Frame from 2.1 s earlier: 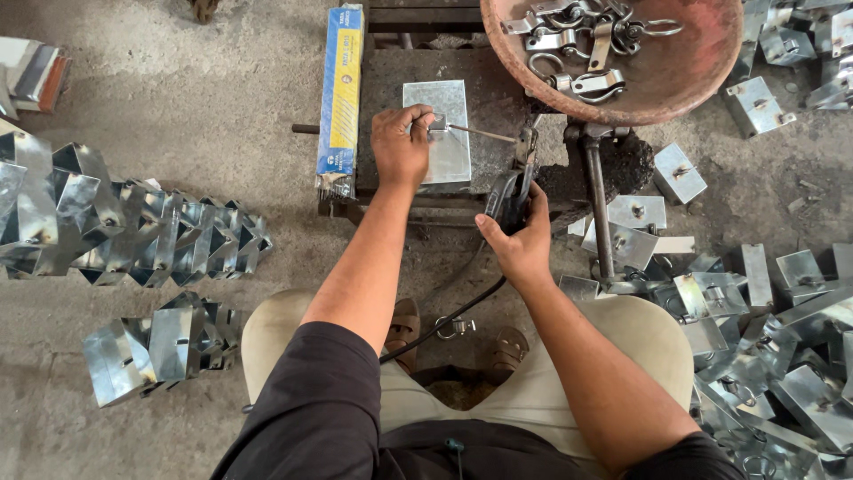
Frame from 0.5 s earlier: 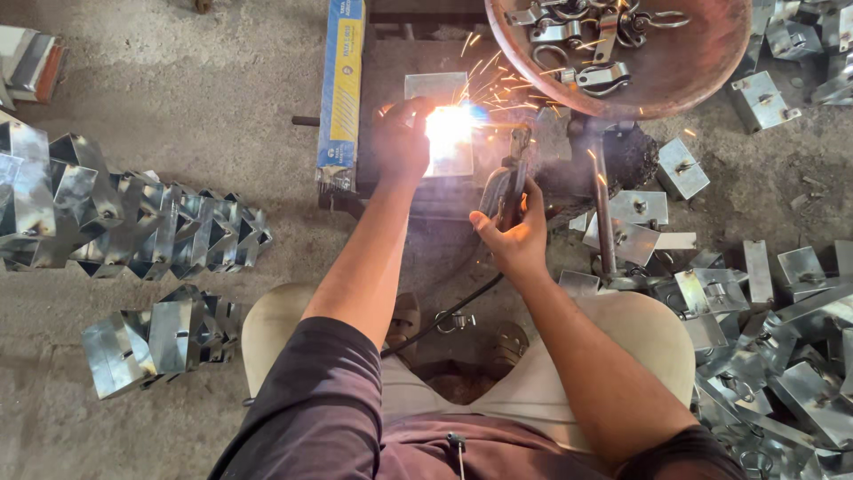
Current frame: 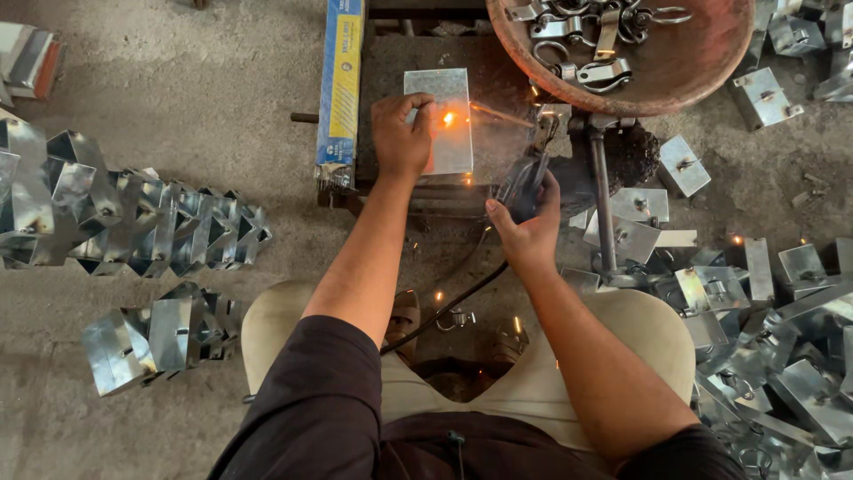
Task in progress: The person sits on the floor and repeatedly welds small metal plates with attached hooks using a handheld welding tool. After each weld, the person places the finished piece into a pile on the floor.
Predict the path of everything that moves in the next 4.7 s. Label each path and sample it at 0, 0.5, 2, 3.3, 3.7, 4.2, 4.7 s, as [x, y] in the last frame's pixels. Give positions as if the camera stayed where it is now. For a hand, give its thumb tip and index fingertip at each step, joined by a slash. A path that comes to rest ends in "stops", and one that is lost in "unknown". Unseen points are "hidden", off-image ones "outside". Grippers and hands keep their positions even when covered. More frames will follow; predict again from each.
welding electrode holder: [529, 176] [573, 175] [549, 203] [533, 201] [533, 200] [595, 215] [441, 231]
metal box plate with hook: [440, 121] [432, 129] [440, 147] [440, 142] [441, 141] [448, 148] [448, 148]
left hand: [428, 107]/[428, 101] [467, 169]/[396, 140] [387, 197]/[380, 117] [389, 193]/[386, 107] [388, 190]/[385, 105] [450, 217]/[438, 165] [516, 288]/[526, 256]
right hand: [492, 203]/[534, 170] [534, 199]/[602, 164] [543, 232]/[570, 193] [524, 228]/[548, 187] [524, 225]/[545, 186] [591, 219]/[589, 189] [427, 289]/[435, 235]

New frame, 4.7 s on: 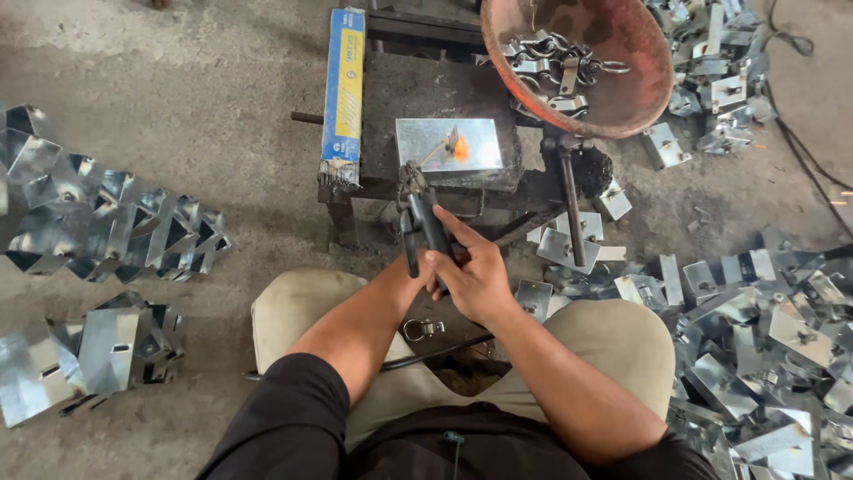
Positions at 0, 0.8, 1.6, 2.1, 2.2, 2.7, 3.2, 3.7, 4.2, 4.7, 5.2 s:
welding electrode holder: [421, 219] [421, 199] [423, 196] [422, 196] [424, 195] [662, 203] [652, 356] [637, 381] [642, 383] hidden hidden
metal box plate with hook: [449, 145] [449, 145] [449, 145] [449, 145] [449, 145] [449, 145] [424, 132] [536, 194] [834, 337] hidden hidden
left hand: [475, 280]/[481, 252] [472, 201]/[480, 187] [468, 202]/[481, 192] [463, 199]/[477, 196] [469, 212]/[478, 207] [457, 216]/[453, 192] [387, 175]/[391, 107] [542, 219]/[581, 170] [560, 271]/[570, 237] [258, 284]/[252, 273] [187, 344]/[165, 347]
right hand: [431, 255]/[437, 208] [412, 228]/[420, 186] [415, 225]/[425, 181] [413, 225]/[422, 183] [415, 227]/[423, 184] [687, 219]/[645, 181] [679, 354]/[649, 349] [654, 387]/[645, 394] [684, 385]/[678, 384] [633, 249]/[633, 249] [570, 210]/[571, 211]

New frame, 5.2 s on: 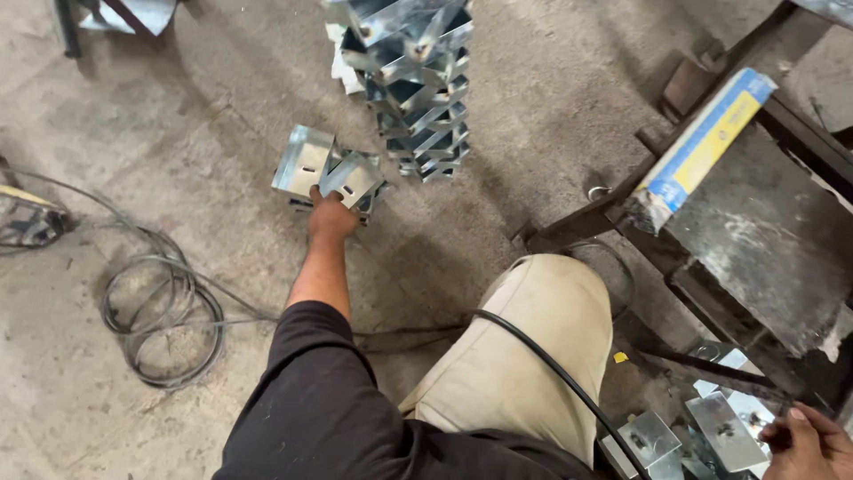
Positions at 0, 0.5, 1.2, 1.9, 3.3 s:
slotted metal box plate: [304, 161] [298, 157] [789, 256] [743, 285] [743, 285]
metal ring hook with strap: outside outside outside outside [814, 367]
left hand: [356, 209]/[338, 196] [327, 195]/[317, 189] [698, 270]/[729, 266] outside [837, 331]/[814, 339]
right hand: [793, 408]/[793, 411] [785, 375]/[787, 377] [768, 366]/[765, 355] [707, 343]/[718, 329] [783, 388]/[790, 393]

